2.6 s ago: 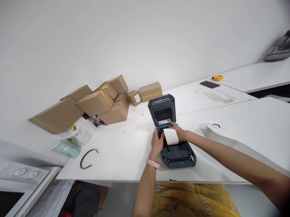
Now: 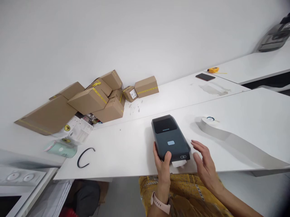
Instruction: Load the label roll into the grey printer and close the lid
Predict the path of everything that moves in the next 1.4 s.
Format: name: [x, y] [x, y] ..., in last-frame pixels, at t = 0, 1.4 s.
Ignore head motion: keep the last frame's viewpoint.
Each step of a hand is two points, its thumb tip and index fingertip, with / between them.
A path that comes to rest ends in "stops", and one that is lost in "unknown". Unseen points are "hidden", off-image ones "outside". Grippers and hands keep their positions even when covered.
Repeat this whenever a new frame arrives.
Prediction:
left hand: [167, 151]/[155, 142] [184, 161]/[190, 168]
right hand: [193, 154]/[190, 143] [185, 146]/[174, 140]

